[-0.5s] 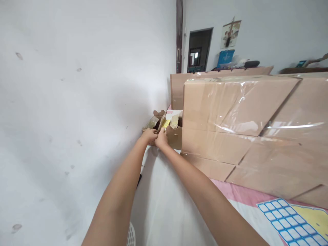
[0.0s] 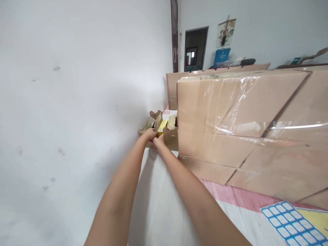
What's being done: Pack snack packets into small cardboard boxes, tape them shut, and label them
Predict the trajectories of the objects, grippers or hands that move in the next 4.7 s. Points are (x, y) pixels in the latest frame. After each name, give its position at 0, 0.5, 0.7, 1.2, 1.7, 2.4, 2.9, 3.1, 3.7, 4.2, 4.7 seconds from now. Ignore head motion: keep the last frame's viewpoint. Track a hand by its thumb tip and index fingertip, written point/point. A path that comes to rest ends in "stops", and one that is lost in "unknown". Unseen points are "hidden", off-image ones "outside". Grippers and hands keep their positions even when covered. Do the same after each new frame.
small cardboard box with torn corrugated flaps: (150, 128) (87, 176) hidden hidden hidden hidden hidden hidden hidden hidden hidden
yellow snack packet: hidden (143, 150) outside hidden hidden outside outside stops
left hand: (160, 133)/(158, 134) (129, 158)/(127, 163) outside unknown

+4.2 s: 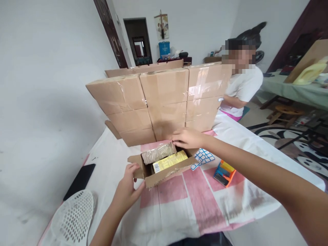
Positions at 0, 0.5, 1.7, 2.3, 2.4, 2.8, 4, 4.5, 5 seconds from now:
small cardboard box with torn corrugated flaps: (164, 165) (165, 164) (169, 158) (168, 157) (167, 156) (166, 156) (170, 161) stops
left hand: (143, 179)/(140, 167) (145, 178)/(142, 166) (155, 166)/(158, 151) (158, 159)/(161, 150) (155, 158)/(158, 150) (153, 157)/(145, 139) (167, 145)/(168, 148) (165, 146)/(168, 148) (160, 147)/(164, 147)
right hand: (175, 143)/(170, 142) (177, 140)/(178, 142) (193, 146)/(185, 145) (192, 150)/(179, 148) (192, 153)/(179, 150) (187, 155)/(187, 139) (188, 155)/(182, 147) stops

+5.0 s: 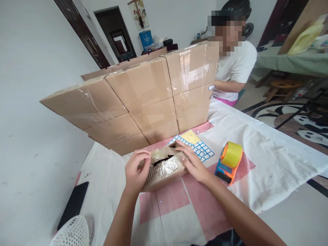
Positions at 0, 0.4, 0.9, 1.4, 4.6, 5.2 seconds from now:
crumpled scrap of old tape: (155, 155) (125, 158) outside outside hidden hidden
left hand: (148, 157)/(150, 159) (121, 161)/(111, 167) outside outside unknown
right hand: (181, 157)/(175, 151) (182, 155)/(177, 147) outside outside outside outside

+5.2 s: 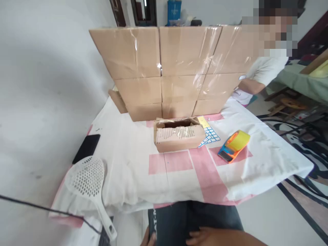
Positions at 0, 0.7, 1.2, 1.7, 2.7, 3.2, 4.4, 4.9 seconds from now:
orange and blue tape dispenser with yellow roll: (234, 147) (234, 147) (234, 147) (235, 146) (245, 163) (262, 183) (243, 225) (243, 157)
strip of clear tape: hidden hidden hidden hidden (229, 189) (224, 221) (206, 175) (163, 186)
right hand: outside (196, 137)/(189, 127) (251, 137)/(253, 140) (236, 141)/(234, 140) (274, 156)/(250, 157) (302, 176)/(266, 167) (272, 202)/(230, 198) (263, 147)/(248, 149)

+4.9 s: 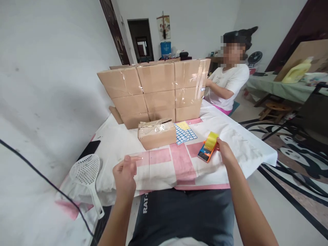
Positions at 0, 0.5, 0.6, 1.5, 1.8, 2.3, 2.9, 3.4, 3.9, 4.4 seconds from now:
strip of clear tape: (134, 161) (160, 162) (156, 163) (158, 128) (161, 128) stops
small blue-edged label sticker: hidden hidden hidden hidden hidden hidden (181, 129) (181, 150) (179, 153) (180, 154)
left hand: (128, 155)/(138, 164) (155, 166)/(157, 177) (156, 168)/(158, 175) (165, 140)/(165, 130) (164, 144)/(163, 132) (162, 151)/(163, 144) (167, 152)/(168, 150) (180, 150)/(182, 149) (179, 154)/(178, 154) (178, 155)/(178, 150)
right hand: (217, 136)/(212, 140) (157, 160)/(154, 161) (159, 155)/(158, 159) (156, 125)/(158, 123) (165, 114)/(169, 110) (181, 127)/(182, 124) (183, 133)/(180, 132) (184, 148)/(184, 149) (184, 154)/(181, 151) (182, 156)/(180, 154)

